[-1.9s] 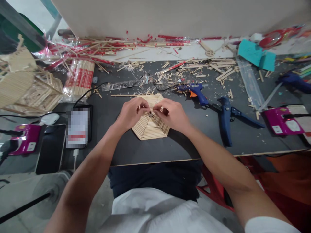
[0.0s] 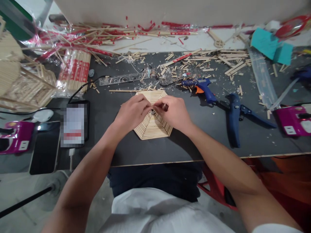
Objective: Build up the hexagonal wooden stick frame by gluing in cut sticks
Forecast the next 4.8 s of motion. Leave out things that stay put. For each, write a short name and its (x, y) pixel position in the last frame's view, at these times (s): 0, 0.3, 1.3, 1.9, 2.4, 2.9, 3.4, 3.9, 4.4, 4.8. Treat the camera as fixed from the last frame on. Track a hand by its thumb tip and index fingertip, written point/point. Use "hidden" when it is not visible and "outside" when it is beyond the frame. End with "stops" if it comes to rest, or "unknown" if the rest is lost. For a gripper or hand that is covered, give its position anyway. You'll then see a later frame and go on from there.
blue hand cutter: (237, 113) (237, 113) (237, 113) (225, 114) (212, 115) (163, 113) (161, 114) (161, 114) (159, 114) (157, 116)
short wooden stick piece: hidden hidden (152, 98) (143, 93) (147, 94) (147, 96) (146, 97) (147, 98) hidden hidden
left hand: (150, 107)/(149, 109) (147, 105)/(149, 109) (151, 98)/(150, 99) (144, 96)/(142, 93) (147, 98)/(146, 95) (148, 98)/(147, 95) (147, 99)/(148, 96) (147, 99)/(150, 96) (146, 102)/(147, 98) (147, 106)/(146, 103)
right hand: (154, 108)/(154, 109) (154, 108)/(153, 109) (167, 99)/(167, 99) unknown

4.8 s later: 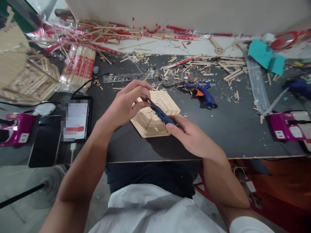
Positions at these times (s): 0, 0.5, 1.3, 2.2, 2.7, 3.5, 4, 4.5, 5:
blue hand cutter: (161, 114) (159, 114) (158, 114) (157, 114) (160, 111) (166, 109) stops
left hand: (151, 105)/(150, 102) (149, 107)/(151, 105) (146, 104)/(149, 106) (144, 102)/(150, 104) (151, 104)/(151, 89) (164, 98)/(163, 103) (162, 98)/(162, 103) (164, 99)/(162, 104) (162, 100)/(162, 102)
right hand: (165, 124)/(161, 123) (164, 124)/(161, 122) (163, 124)/(161, 122) (161, 121)/(162, 124) (162, 120)/(167, 128) (167, 120)/(168, 125) (167, 119)/(170, 128) stops

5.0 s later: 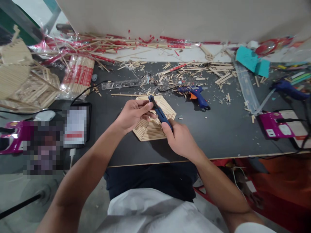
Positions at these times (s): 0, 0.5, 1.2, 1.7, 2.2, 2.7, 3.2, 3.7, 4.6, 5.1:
blue hand cutter: (160, 113) (159, 113) (160, 114) (161, 114) (161, 114) (159, 114) (158, 112) (198, 118) (206, 119) (206, 119)
left hand: (157, 104)/(158, 107) (157, 103)/(157, 107) (158, 103)/(156, 106) (159, 102)/(158, 106) (159, 105)/(157, 108) (155, 106)/(154, 108) (153, 106)/(153, 113) (153, 103)/(152, 108) (142, 93)/(139, 101) (143, 99)/(143, 102)
right hand: (162, 123)/(165, 130) (162, 123)/(165, 130) (162, 124)/(164, 129) (165, 120)/(163, 129) (165, 118)/(164, 131) (163, 119)/(163, 129) (161, 120)/(165, 129) (196, 124)/(205, 126) (187, 93)/(200, 91) (182, 93)/(185, 89)

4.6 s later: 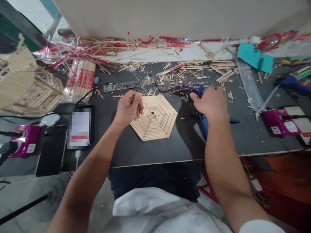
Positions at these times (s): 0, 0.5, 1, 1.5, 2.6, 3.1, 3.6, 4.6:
left hand: (143, 94)/(140, 102) (144, 100)/(145, 103) stops
right hand: (188, 92)/(202, 90) (183, 92)/(186, 89) (156, 110)/(154, 113) (161, 101)/(158, 102) (159, 95)/(155, 97) (160, 103)/(160, 104) (186, 73)/(181, 66) (159, 121)/(156, 121)

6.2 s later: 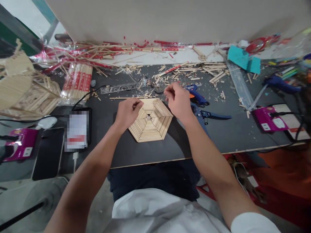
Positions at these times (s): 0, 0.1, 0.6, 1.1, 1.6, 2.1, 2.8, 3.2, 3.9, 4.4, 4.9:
blue glue gun with orange trigger: (194, 93) (194, 93) (194, 93) (194, 93) (189, 91) (190, 80) (183, 79) (168, 91) (165, 94) (166, 93) (168, 93)
left hand: (141, 103)/(141, 106) (141, 103)/(141, 106) (141, 104)/(142, 106) (140, 103)/(142, 106) (139, 101)/(140, 103) (139, 100)/(139, 103) (136, 99)/(136, 101) (136, 100)/(136, 102) (137, 100)/(137, 102) (138, 99)/(136, 101) (140, 101)/(139, 103)
right hand: (166, 93)/(161, 94) (163, 97)/(157, 96) (163, 91)/(161, 94) outside (179, 93)/(190, 90) (186, 87)/(194, 82) (177, 87)/(181, 79) (168, 100)/(171, 91) (168, 102)/(168, 96) (169, 101)/(167, 95) (171, 100)/(169, 94)

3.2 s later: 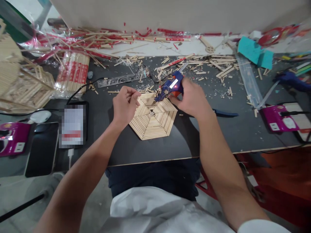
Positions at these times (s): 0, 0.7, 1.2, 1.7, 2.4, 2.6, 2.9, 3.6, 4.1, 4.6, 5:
blue glue gun with orange trigger: (172, 85) (168, 89) (169, 87) (171, 87) (192, 83) (193, 86) stops
short wooden stick piece: (139, 95) (140, 96) (140, 96) (142, 96) (146, 100) (150, 99) (150, 103) (153, 106) stops
left hand: (136, 94)/(136, 96) (137, 94)/(137, 96) (138, 93)/(136, 96) (140, 96)/(140, 97) (144, 100)/(146, 102) (144, 102)/(148, 104) (143, 103)/(148, 104) (141, 98)/(144, 96) (148, 105)/(149, 108) (143, 102)/(144, 103) (145, 104)/(145, 105)
right hand: (171, 96)/(174, 86) (171, 97)/(170, 91) (171, 96)/(170, 90) (174, 96)/(172, 89) (181, 85)/(185, 81) (153, 100)/(153, 99) (150, 103)/(151, 103) (152, 102)/(154, 104) (152, 106)/(154, 108) (154, 110)/(156, 112) (153, 111)/(153, 112)

